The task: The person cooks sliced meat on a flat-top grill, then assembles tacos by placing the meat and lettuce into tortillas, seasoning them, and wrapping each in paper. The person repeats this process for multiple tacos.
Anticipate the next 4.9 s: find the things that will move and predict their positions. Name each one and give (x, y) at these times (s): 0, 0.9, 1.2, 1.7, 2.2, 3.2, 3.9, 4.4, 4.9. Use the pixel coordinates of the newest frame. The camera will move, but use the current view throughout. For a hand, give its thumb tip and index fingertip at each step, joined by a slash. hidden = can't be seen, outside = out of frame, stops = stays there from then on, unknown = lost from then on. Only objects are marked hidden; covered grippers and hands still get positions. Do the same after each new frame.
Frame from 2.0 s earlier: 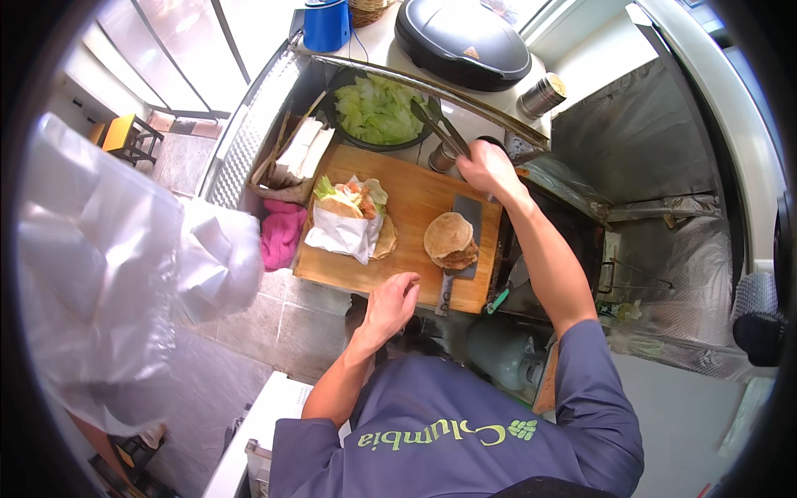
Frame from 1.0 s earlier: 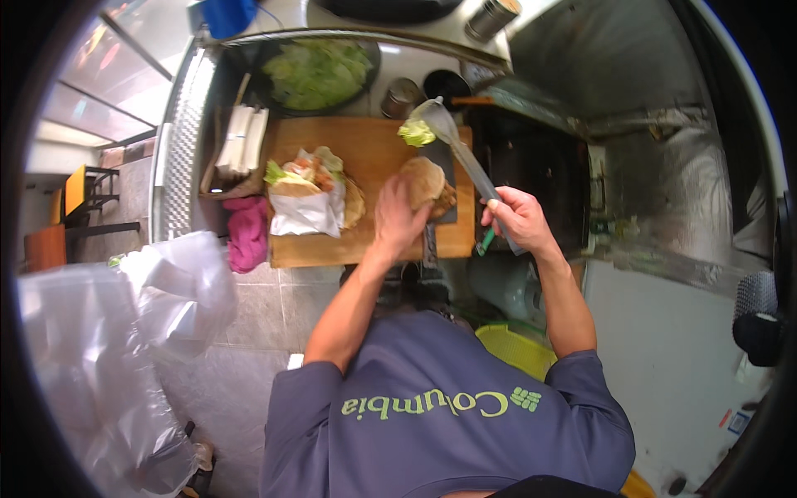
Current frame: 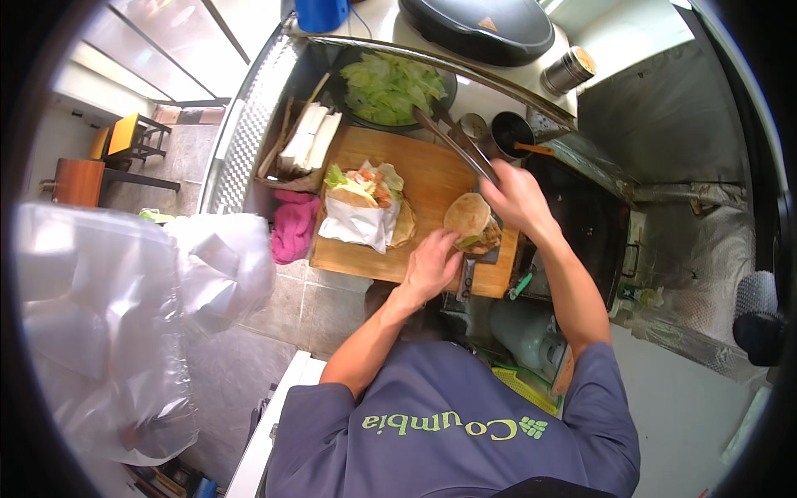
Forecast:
metal tongs: (461, 148) (403, 101) (397, 99) (502, 183) (511, 277) (529, 286) (525, 299) (531, 300) (555, 275)
bunch of lettuce leaves: hidden hidden hidden (443, 124) (485, 218) (480, 248) (491, 246) (500, 246) (512, 247)
left hand: (457, 254)/(456, 232) (441, 268)/(440, 250) (437, 268)/(436, 251) (451, 251)/(449, 237) (455, 228)/(451, 210) (458, 227)/(474, 208) (466, 227)/(480, 210) (468, 234)/(482, 216) (387, 163)/(397, 142)
right hand: (486, 179)/(493, 178) (430, 125)/(442, 126) (430, 124)/(440, 128) (506, 210)/(498, 216) (489, 303)/(482, 305) (501, 298)/(492, 301) (504, 327)/(499, 331) (509, 315)/(502, 317) (542, 283)/(559, 278)

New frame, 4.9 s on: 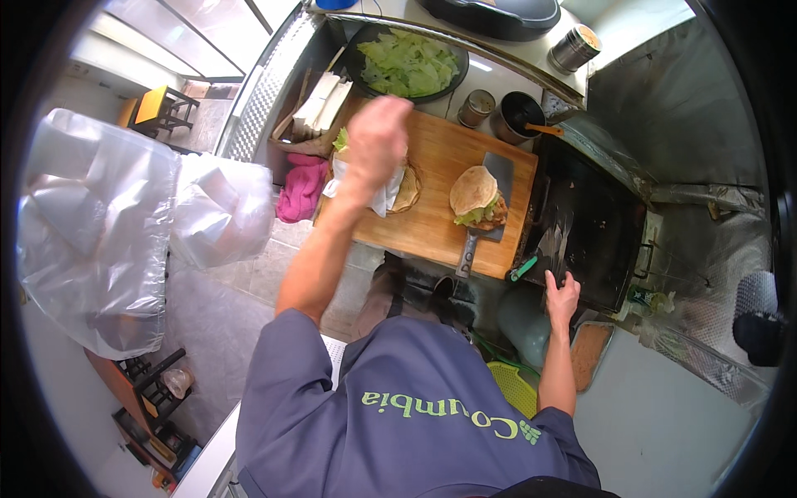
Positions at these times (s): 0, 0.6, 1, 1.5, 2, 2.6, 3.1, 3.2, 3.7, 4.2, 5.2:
metal tongs: (558, 255) (554, 252) (573, 249) (573, 249) (573, 249) (573, 249) (562, 252) (545, 247) (513, 254) (515, 254) (551, 250)
meat-filled flatbread taco: (477, 198) (477, 198) (477, 198) (477, 198) (477, 198) (477, 198) (477, 198) (477, 198) (482, 195) (478, 196) (535, 199)
white paper wrapper: hidden hidden (346, 87) (467, 251) (474, 262) (491, 275) (438, 232) (446, 228) (461, 243) (461, 243) (479, 218)
bunch of lettuce leaves: (477, 215) (477, 215) (477, 215) (477, 215) (477, 215) (477, 215) (477, 215) (477, 215) hidden hidden (504, 228)
left hand: (394, 129)/(405, 110) (330, 129)/(342, 110) (350, 112)/(350, 107) (470, 212)/(469, 214) (479, 236)/(477, 235) (487, 235)/(496, 249) (432, 194)/(441, 191) (443, 190)/(448, 185) (470, 217)/(481, 201) (471, 216)/(482, 200) (473, 185)/(481, 196)
right hand: (550, 273)/(569, 271) (556, 263)/(570, 258) (552, 255)/(558, 245) (499, 236)/(492, 241) (507, 265)/(496, 255) (529, 267)/(502, 258) (553, 265)/(545, 266) (539, 262)/(530, 266) (504, 271)/(501, 279) (515, 273)/(510, 284) (547, 277)/(543, 279)

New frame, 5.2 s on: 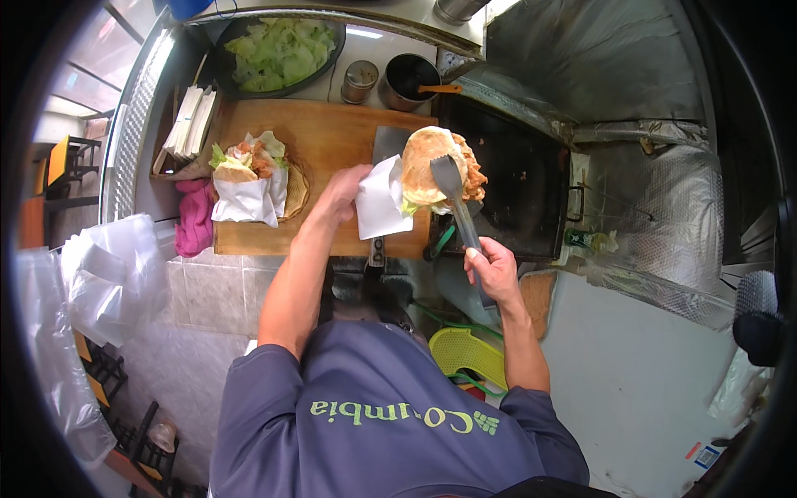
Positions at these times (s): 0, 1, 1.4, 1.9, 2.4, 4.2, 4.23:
metal tongs: (464, 224) (458, 215) (491, 217) (479, 231) stops
meat-filled flatbread taco: (440, 168) (428, 155) (412, 145) (414, 163) (418, 190) stops
white paper wrapper: (384, 199) (391, 171) (382, 166) (378, 171) (391, 188) (386, 192) (388, 197)
left hand: (371, 165)/(382, 174) (376, 137)/(402, 138) (369, 133)/(394, 127) (373, 141)/(397, 138) (398, 155)/(402, 161) stops
right hand: (469, 249)/(465, 251) (468, 246)/(464, 247) (490, 241)/(484, 242) (480, 191)/(480, 184) (432, 168)/(429, 166) (423, 162)/(423, 169) (422, 164)/(422, 170)

